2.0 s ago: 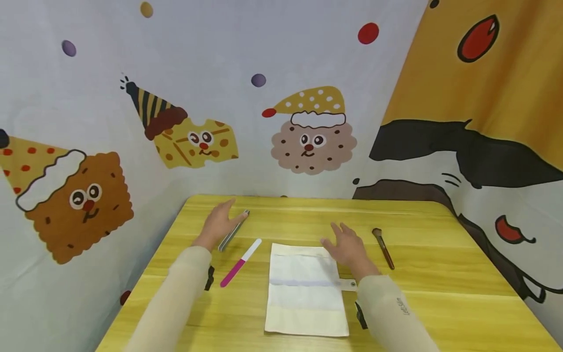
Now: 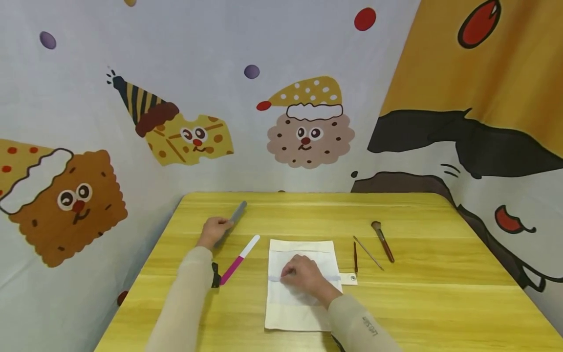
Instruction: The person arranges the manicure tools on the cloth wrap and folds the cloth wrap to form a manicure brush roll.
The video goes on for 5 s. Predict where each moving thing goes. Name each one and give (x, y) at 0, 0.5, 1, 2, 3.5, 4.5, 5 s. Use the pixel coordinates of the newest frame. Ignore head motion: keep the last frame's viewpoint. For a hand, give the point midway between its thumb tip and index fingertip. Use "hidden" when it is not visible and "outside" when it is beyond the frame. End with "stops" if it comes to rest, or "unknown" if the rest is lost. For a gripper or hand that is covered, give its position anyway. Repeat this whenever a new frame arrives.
gray and white nail file: (233, 221) (234, 219) (238, 219) (255, 226) (275, 252) (276, 261) (276, 268)
left hand: (231, 223) (235, 219) (238, 219) (258, 224) (277, 250) (279, 235) (275, 242)

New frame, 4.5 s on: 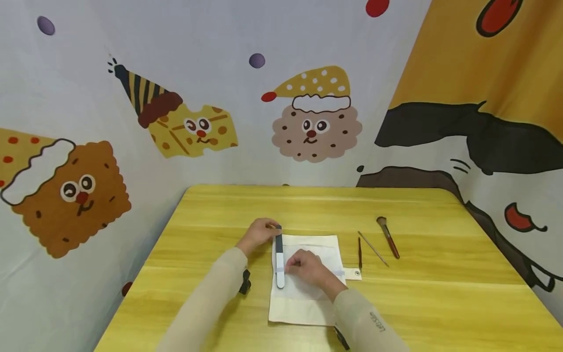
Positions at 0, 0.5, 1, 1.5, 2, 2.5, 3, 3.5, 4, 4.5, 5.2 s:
gray and white nail file: (280, 256) (279, 263) (280, 262) (279, 268) (279, 274) stops
left hand: (282, 230) (279, 236) (282, 235) (282, 240) (282, 248) (275, 242) (253, 236) (251, 244) stops
right hand: (287, 270) (287, 270) (287, 269) (287, 269) (287, 269) (286, 268) (295, 264) (302, 274) stops

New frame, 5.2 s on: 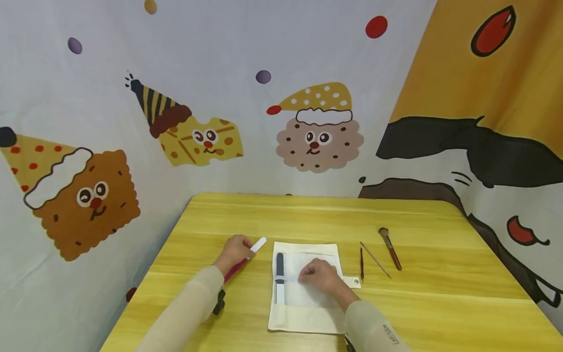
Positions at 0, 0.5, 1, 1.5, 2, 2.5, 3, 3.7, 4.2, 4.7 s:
pink and white nail file: (245, 259) (253, 245) (275, 241) (289, 242) (291, 245) (293, 255) (293, 263) (293, 271) (293, 281) (292, 280)
left hand: (255, 253) (257, 231) (274, 220) (286, 222) (288, 224) (293, 234) (292, 240) (292, 248) (293, 260) (292, 254)

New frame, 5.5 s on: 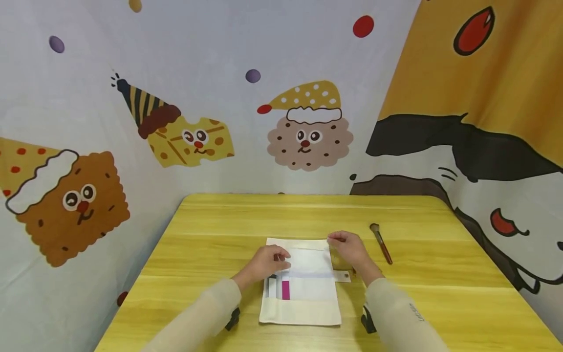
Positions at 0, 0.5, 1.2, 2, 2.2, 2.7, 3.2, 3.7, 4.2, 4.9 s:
red-handled dusting brush: (381, 243) (381, 243) (381, 244) (381, 244) (381, 240) (359, 226) (322, 232) (307, 245) (304, 251) (302, 261)
left hand: (291, 264) (297, 272) stops
right hand: (331, 240) (382, 228) (380, 236) (382, 238) (381, 235) (360, 216) (325, 224) (310, 238) (306, 245) (305, 247)

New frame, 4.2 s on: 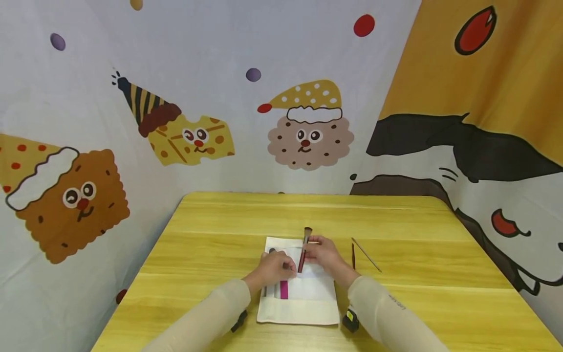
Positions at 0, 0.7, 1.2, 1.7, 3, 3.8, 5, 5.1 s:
red-handled dusting brush: (304, 250) (301, 260) (299, 268) (298, 273) (300, 268) (299, 273) (301, 286) (301, 286)
right hand: (306, 245) (304, 246) (302, 254) (299, 261) (304, 254) (300, 258) (319, 245) (329, 241)

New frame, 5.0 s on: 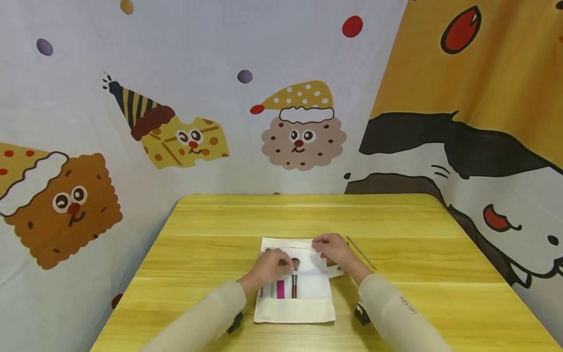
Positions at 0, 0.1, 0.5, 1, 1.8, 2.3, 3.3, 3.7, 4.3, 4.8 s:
metal cuticle pusher: (362, 253) (362, 253) (362, 253) (362, 253) (361, 252) (362, 250) (334, 236) (310, 247) (311, 252) (310, 252)
left hand: (295, 270) (296, 268) (305, 272) (303, 275) stops
right hand: (314, 244) (324, 240) (354, 234) (361, 247) (361, 249) (362, 247) (336, 229) (313, 239) (313, 244) (313, 245)

